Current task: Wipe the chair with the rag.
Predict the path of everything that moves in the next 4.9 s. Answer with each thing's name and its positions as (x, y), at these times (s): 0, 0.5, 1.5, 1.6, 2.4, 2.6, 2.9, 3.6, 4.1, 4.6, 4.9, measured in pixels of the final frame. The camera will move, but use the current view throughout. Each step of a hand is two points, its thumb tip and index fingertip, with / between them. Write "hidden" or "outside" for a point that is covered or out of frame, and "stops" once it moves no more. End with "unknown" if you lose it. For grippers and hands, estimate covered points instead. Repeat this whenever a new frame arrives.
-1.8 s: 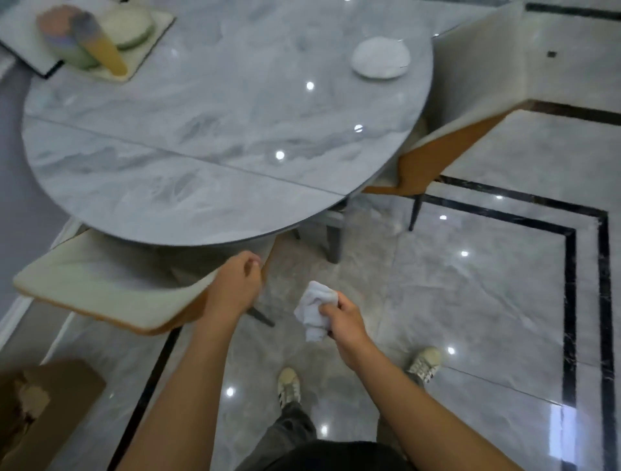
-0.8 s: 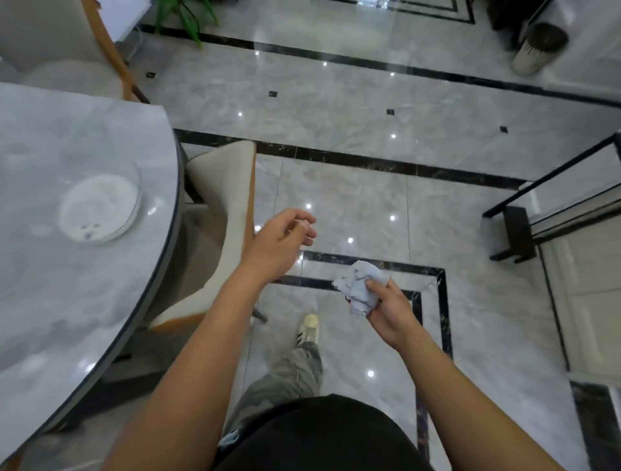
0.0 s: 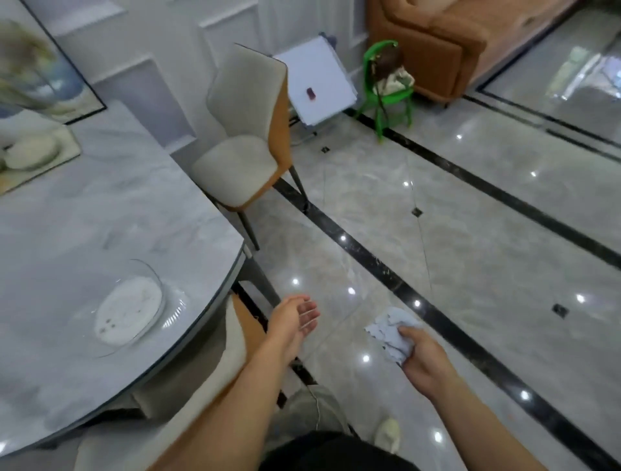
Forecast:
light blue-grey rag: (392, 333) (352, 177) (285, 54) (276, 55) (253, 71) (253, 86) (236, 95) (201, 73) (172, 133) (186, 97) (191, 98)
beige and orange dining chair: (247, 141) (247, 141) (247, 141) (250, 134) (244, 149) (234, 153) (225, 162) (221, 162) (232, 175) (219, 166) (217, 152)
left hand: (302, 303)/(311, 301) (292, 190)/(295, 186) (278, 84)/(290, 91) (275, 82)/(286, 87) (264, 107)/(262, 117) (253, 121)/(253, 129) (238, 138)/(239, 146) (211, 140)/(205, 155) (211, 92)/(196, 110) (211, 90)/(199, 111) (219, 92)/(206, 112)
right hand: (396, 333)/(390, 326) (355, 174)/(351, 174) (276, 48)/(280, 55) (265, 45)/(271, 54) (245, 75)/(249, 78) (236, 85)/(240, 86) (223, 95)/(227, 95) (196, 72)/(195, 75) (171, 131)/(174, 134) (186, 94)/(188, 93) (200, 85)/(192, 91)

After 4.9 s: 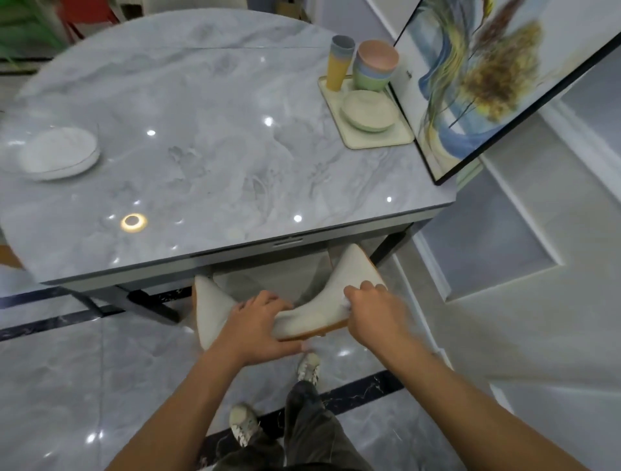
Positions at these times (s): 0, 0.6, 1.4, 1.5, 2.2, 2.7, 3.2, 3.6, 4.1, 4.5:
light blue-grey rag: (343, 287) (306, 299) (302, 310) (282, 313) (211, 311) (200, 274) (183, 345) (291, 381) (407, 303) (377, 264)
beige and orange dining chair: (296, 306) (272, 315) (279, 310) (274, 314) (292, 306) stops
left hand: (306, 343)/(295, 305) (233, 354)/(215, 320) (233, 353)/(192, 311) (233, 353)/(191, 312) (223, 356)/(201, 321) (213, 344)/(198, 319) (111, 318)/(139, 330) (202, 314)/(219, 315) (400, 322)/(386, 304) (386, 313)/(375, 300)
right hand: (351, 311)/(347, 293) (307, 291)/(308, 266) (300, 307)/(305, 305) (284, 305)/(285, 308) (213, 316)/(206, 307) (202, 279)/(201, 274) (185, 351)/(177, 341) (289, 391)/(286, 376) (404, 305)/(408, 297) (376, 262)/(377, 258)

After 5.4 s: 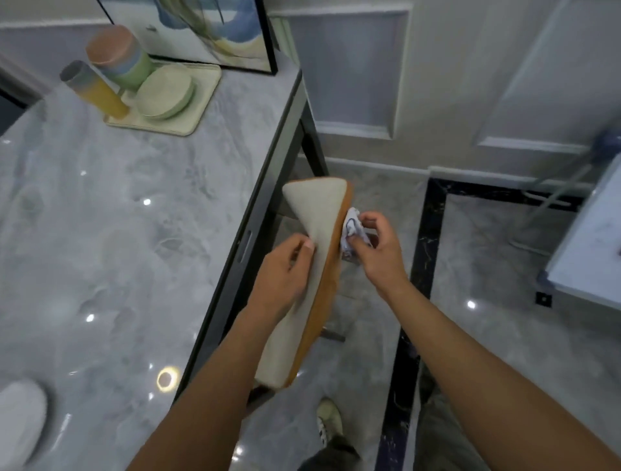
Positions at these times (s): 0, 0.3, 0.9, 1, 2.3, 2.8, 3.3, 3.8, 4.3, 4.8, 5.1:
light blue-grey rag: (352, 232) (334, 297) (284, 395) (268, 400) (317, 342) (310, 361) outside outside outside outside outside
left hand: (311, 241)/(318, 254) (272, 327)/(278, 338) (240, 336)/(264, 350) (223, 332)/(244, 357) (242, 368)/(263, 364) (224, 404)/(249, 386) outside outside outside outside outside
right hand: (350, 230)/(355, 219) (326, 304)/(330, 294) (284, 395)/(291, 388) (269, 401)/(280, 391) (317, 345)/(317, 341) (305, 366)/(309, 345) outside outside outside outside (21, 378)/(9, 384)

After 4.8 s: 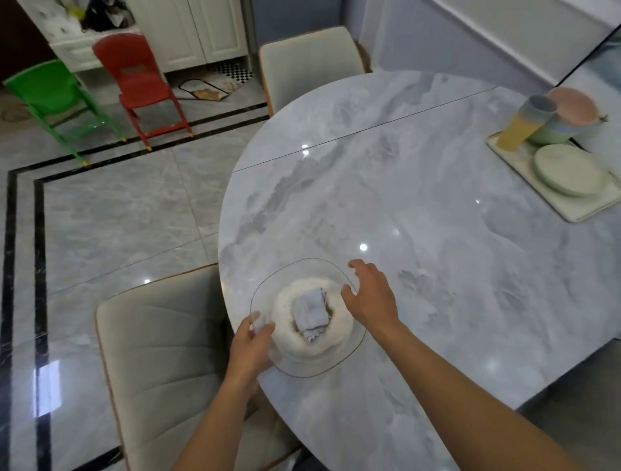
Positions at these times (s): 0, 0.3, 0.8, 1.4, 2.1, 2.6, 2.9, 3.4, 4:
light blue-grey rag: (310, 314) (310, 313) (283, 301) (24, 415) outside hidden hidden hidden hidden
glass bowl of soapy water: (308, 317) (307, 317) (281, 304) (33, 423) outside outside hidden hidden hidden
left hand: (271, 321)/(261, 311) (267, 315)/(268, 310) (218, 305)/(232, 303) outside unknown
right hand: (346, 286)/(349, 267) (354, 296)/(341, 290) (329, 284)/(317, 276) (74, 345)/(102, 345) outside outside unknown

